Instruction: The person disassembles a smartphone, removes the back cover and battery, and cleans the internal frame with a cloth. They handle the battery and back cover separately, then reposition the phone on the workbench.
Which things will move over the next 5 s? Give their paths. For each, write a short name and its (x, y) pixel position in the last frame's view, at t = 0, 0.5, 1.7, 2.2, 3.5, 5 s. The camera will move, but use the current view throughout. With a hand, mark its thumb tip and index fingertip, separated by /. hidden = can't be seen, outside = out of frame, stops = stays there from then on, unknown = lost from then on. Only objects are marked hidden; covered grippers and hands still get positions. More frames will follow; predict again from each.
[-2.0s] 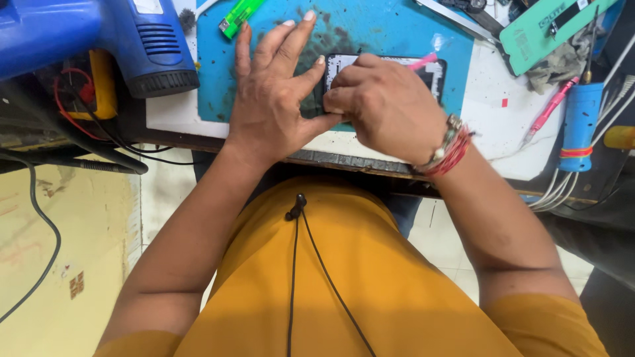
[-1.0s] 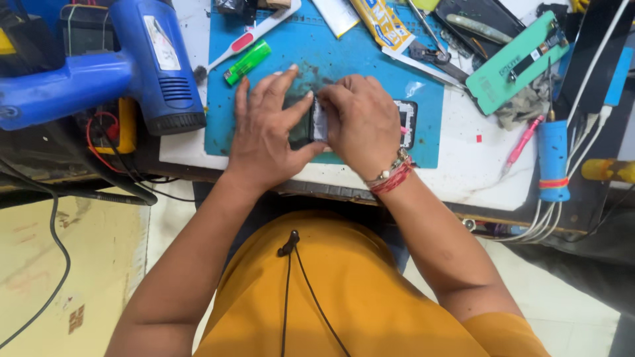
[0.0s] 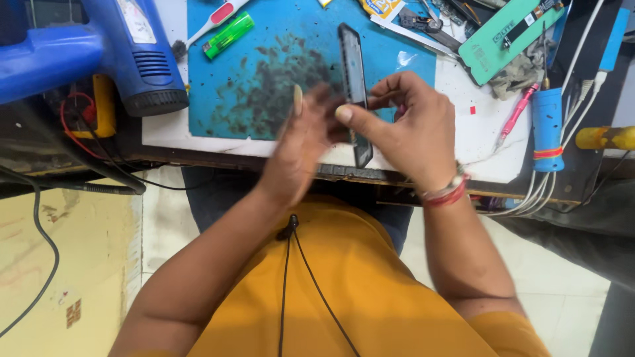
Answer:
smartphone frame: (354, 94) (358, 138) (357, 141) (357, 140) (356, 130) (357, 134)
pink utility knife: hidden hidden (434, 117) (433, 113) (433, 153) (434, 99)
left hand: (297, 105)/(330, 89) (322, 107)/(388, 129) (329, 116)/(381, 130) (327, 115)/(380, 129) (327, 115)/(373, 122) (332, 110)/(381, 123)
right hand: (342, 109)/(375, 95) (406, 102)/(390, 72) (352, 98)/(349, 92) (351, 93)/(347, 87) (348, 164)/(339, 151) (363, 78)/(359, 57)

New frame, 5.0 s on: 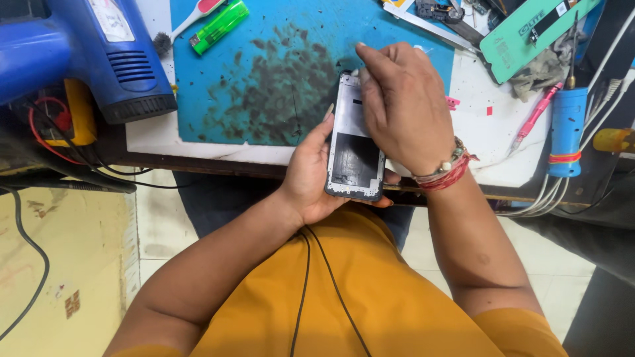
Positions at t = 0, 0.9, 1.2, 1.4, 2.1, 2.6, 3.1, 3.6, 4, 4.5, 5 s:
smartphone frame: (357, 137) (357, 136) (354, 136) (358, 135) (355, 136) (353, 130) (352, 120) (323, 128) (314, 129) (314, 134) (411, 108)
pink utility knife: (447, 102) (440, 98) (438, 104) (434, 134) (459, 143) (431, 150) (447, 156) (461, 161) (447, 115) (453, 104) (461, 93)
left hand: (329, 110)/(384, 124) (327, 109)/(382, 121) (326, 113)/(376, 120) (326, 113)/(371, 116) (321, 112)/(377, 123) (320, 112)/(365, 113) (311, 103)/(374, 112) (345, 159)/(337, 85) (337, 159)/(327, 97) (348, 162)/(318, 94) (360, 181)/(359, 149)
right hand: (365, 76)/(360, 50) (360, 77)/(354, 70) (363, 108)/(345, 99) (359, 146)/(337, 135) (371, 116)/(371, 112) (351, 140)/(335, 130) (387, 175)/(379, 167) (383, 142)/(382, 137) (366, 102)/(359, 96) (406, 109)/(412, 100) (415, 93)/(417, 69)

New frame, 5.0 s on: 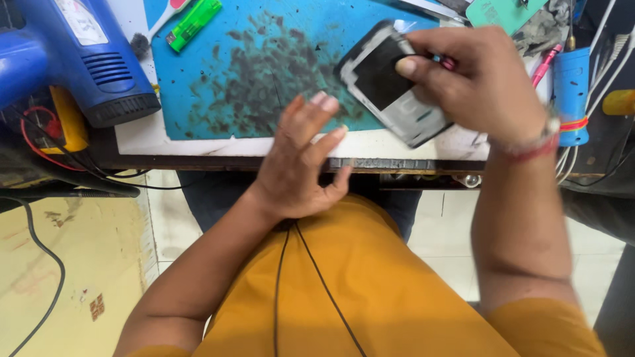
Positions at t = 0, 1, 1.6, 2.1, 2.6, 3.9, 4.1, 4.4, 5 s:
smartphone frame: (397, 84) (380, 83) (379, 83) (380, 84) (381, 84) (379, 85) (378, 86) (370, 87) (375, 86)
pink utility knife: (446, 62) hidden (426, 112) (429, 108) (427, 118) (426, 106) (434, 84) hidden hidden
left hand: (353, 165)/(344, 130) (332, 118)/(311, 34) (333, 114)/(313, 36) (331, 114)/(316, 36) (331, 115)/(318, 39) (333, 114)/(319, 39) (337, 116)/(319, 42) (340, 118)/(311, 35) (341, 122)/(303, 31)
right hand: (398, 68)/(399, 42) (337, 92)/(334, 85) (332, 95)/(332, 91) (336, 95)/(334, 90) (337, 95)/(333, 90) (334, 102)/(327, 98) (342, 105)/(331, 99) (344, 93)/(338, 88) (342, 57)/(340, 54)

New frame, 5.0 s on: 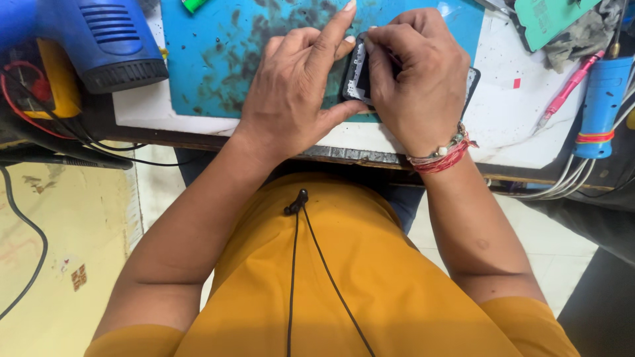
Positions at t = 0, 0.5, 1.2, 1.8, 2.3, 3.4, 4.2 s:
smartphone frame: (411, 81) (409, 82) (408, 82) (410, 83) (414, 82) (416, 77) (299, 25)
pink utility knife: hidden hidden hidden hidden (463, 109) (517, 105) (557, 75)
left hand: (364, 115)/(342, 11) (364, 113)/(340, 13) (360, 111)/(338, 11) (357, 113)/(350, 21) (354, 110)/(352, 71) (363, 117)/(365, 16) (287, 23)/outside
right hand: (376, 44)/(375, 41) (370, 53)/(370, 50) (368, 53)/(371, 54) (371, 49)/(373, 45) (374, 44)/(376, 40) (499, 81)/(505, 78) (441, 75)/(460, 58)

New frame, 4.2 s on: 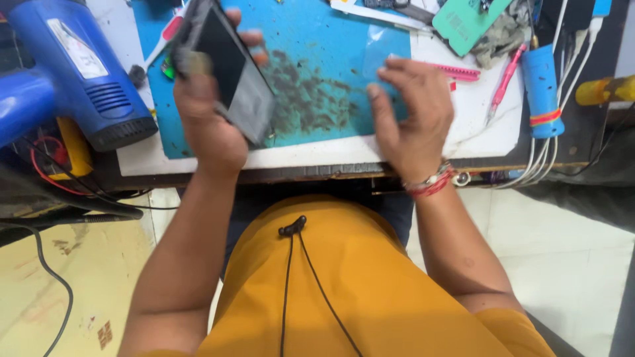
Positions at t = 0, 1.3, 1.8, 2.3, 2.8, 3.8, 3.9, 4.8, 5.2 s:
smartphone frame: (224, 71) (245, 124) (263, 140) (253, 129) (237, 118) (190, 96) (178, 92) (229, 116) (251, 120)
pink utility knife: (444, 70) (430, 58) stops
dirty grey cloth: (504, 32) (559, 20) (247, 138) (278, 122) (282, 143) (289, 132) (324, 105) (391, 38) (391, 38)
left hand: (209, 72)/(219, 19) (192, 98)/(256, 62) (199, 107)/(270, 83) (201, 123)/(237, 70) (167, 113)/(228, 55) (106, 110)/(176, 43) (84, 123)/(155, 43) (138, 112)/(201, 59) (244, 125)/(237, 69)
right hand: (370, 88)/(381, 71) (591, 10)/(564, 19) (274, 136)/(256, 122) (294, 126)/(290, 116) (284, 147)/(296, 135) (314, 152)/(307, 137) (341, 121)/(334, 104) (265, 206)/(276, 136) (294, 184)/(295, 141)

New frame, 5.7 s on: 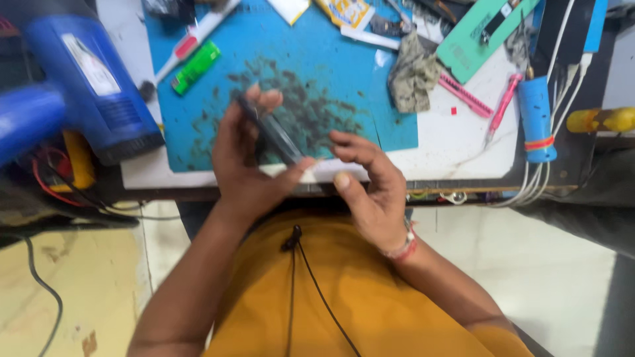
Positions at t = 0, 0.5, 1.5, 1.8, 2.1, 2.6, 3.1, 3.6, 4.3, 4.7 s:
smartphone frame: (270, 131) (231, 113) (243, 109) (241, 109) (238, 113) (277, 108) (296, 116) (304, 120) (307, 127) (306, 134)
white phone battery with yellow edges: (288, 8) (288, 8) (288, 8) outside outside (421, 69) (319, 130) (321, 131) (327, 143) (325, 153)
left hand: (309, 162)/(249, 96) (194, 112)/(244, 71) (197, 101)/(262, 67) (195, 100)/(264, 67) (201, 113)/(260, 70) (276, 120)/(269, 98) (291, 159)/(290, 110) (308, 149)/(312, 118) (310, 151)/(310, 129) (319, 157)/(319, 135)
right hand: (341, 177)/(339, 153) (341, 140)/(343, 122) (309, 50)/(312, 24) (275, 4)/outside outside (458, 80)/(408, 52) (317, 161)/(316, 125) (309, 162)/(315, 119) (350, 157)/(354, 141) (349, 151)/(355, 123)

